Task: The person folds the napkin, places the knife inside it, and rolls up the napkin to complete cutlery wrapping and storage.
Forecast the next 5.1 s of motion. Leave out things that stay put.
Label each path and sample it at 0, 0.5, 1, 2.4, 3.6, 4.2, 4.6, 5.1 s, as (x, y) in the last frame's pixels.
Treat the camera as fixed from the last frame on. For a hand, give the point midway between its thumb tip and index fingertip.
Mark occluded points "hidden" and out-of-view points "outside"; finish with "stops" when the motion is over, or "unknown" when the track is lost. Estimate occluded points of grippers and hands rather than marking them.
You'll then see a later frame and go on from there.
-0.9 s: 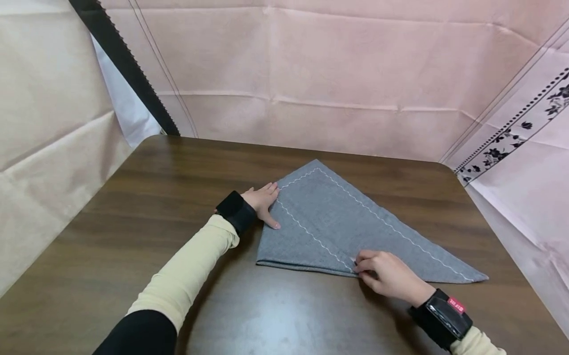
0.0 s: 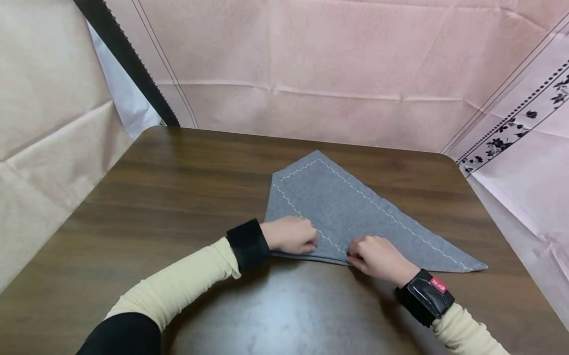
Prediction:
gray napkin with white stitching: (340, 214) (340, 214) (340, 214) (340, 214) (342, 212) (339, 212) (339, 212) (329, 209)
left hand: (304, 245) (284, 256) (271, 254) (341, 258) (341, 258) (342, 258) (342, 259) (377, 247)
right hand: (349, 262) (348, 262) (347, 261) (419, 260) (471, 267) (470, 261) (452, 250) (404, 238)

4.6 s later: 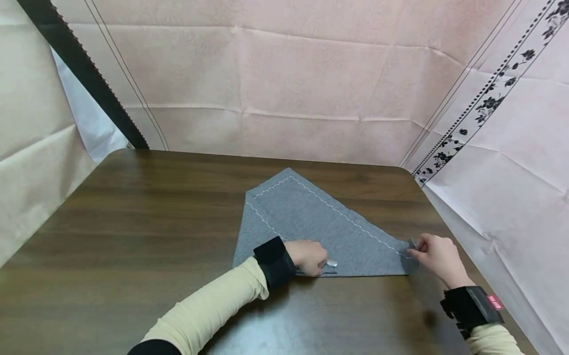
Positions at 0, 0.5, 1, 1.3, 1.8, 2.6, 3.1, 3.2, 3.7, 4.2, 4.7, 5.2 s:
gray napkin with white stitching: (310, 225) (300, 222) (299, 221) (297, 221) (292, 220) (294, 228) (285, 227) (286, 227) (287, 227) stops
left hand: (315, 270) (347, 256) (353, 246) (350, 244) (334, 229) (270, 219) (237, 232) (231, 242) (239, 252) (244, 259) (259, 281) (259, 280)
right hand: (412, 253) (370, 245) (357, 247) (355, 249) (366, 250) (344, 256) (328, 264) (326, 266) (333, 270) (343, 275) (313, 226) (317, 213)

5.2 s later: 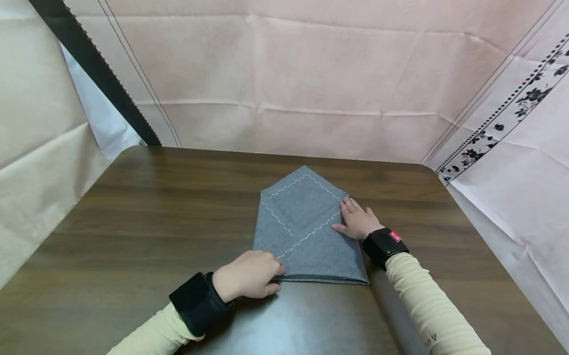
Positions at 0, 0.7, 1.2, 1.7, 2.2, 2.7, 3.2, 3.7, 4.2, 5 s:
left hand: (277, 287) (270, 275) (270, 270) (270, 276) (272, 272) (272, 269) (267, 261) (263, 247) (256, 246) (278, 268)
right hand: (336, 214) (335, 214) (325, 275) (330, 274) (331, 266) (338, 268) (343, 269) (338, 250) (338, 248) (340, 244)

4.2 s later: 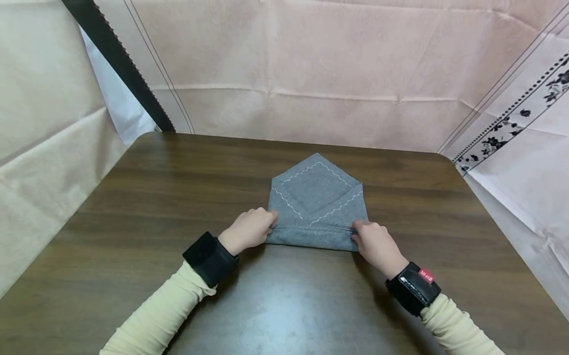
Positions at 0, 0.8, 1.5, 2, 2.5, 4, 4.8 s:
gray napkin with white stitching: (317, 207) (317, 207) (318, 206) (318, 205) (318, 203) (316, 219) (317, 217)
left hand: (269, 230) (291, 252) (287, 247) (290, 238) (295, 232) (271, 231) (271, 243)
right hand: (351, 234) (353, 230) (348, 245) (342, 239) (342, 236) (359, 236) (362, 244)

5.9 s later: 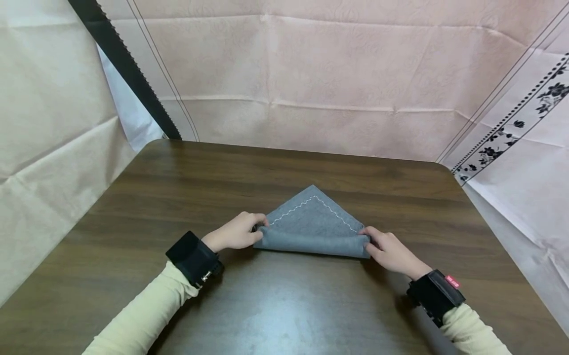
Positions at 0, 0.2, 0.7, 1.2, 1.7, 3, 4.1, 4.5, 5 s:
gray napkin with white stitching: (313, 228) (313, 227) (312, 223) (313, 223) (314, 225) (317, 227) (314, 235) (311, 247) (310, 235)
left hand: (264, 231) (263, 226) (265, 220) (265, 232) (263, 230) (277, 226) (273, 232) (270, 236) (268, 218)
right hand: (360, 241) (361, 236) (364, 238) (356, 237) (356, 244) (357, 233) (355, 244) (354, 249) (357, 227)

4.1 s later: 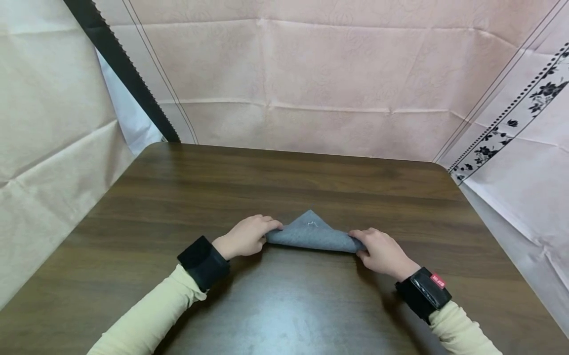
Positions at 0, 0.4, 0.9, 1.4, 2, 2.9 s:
gray napkin with white stitching: (312, 235) (309, 247) (308, 235) (310, 235) (307, 231) hidden
left hand: (271, 232) (268, 236) (266, 219) (282, 225) (288, 242) unknown
right hand: (352, 243) (351, 248) (354, 227) (337, 224) (319, 241) unknown

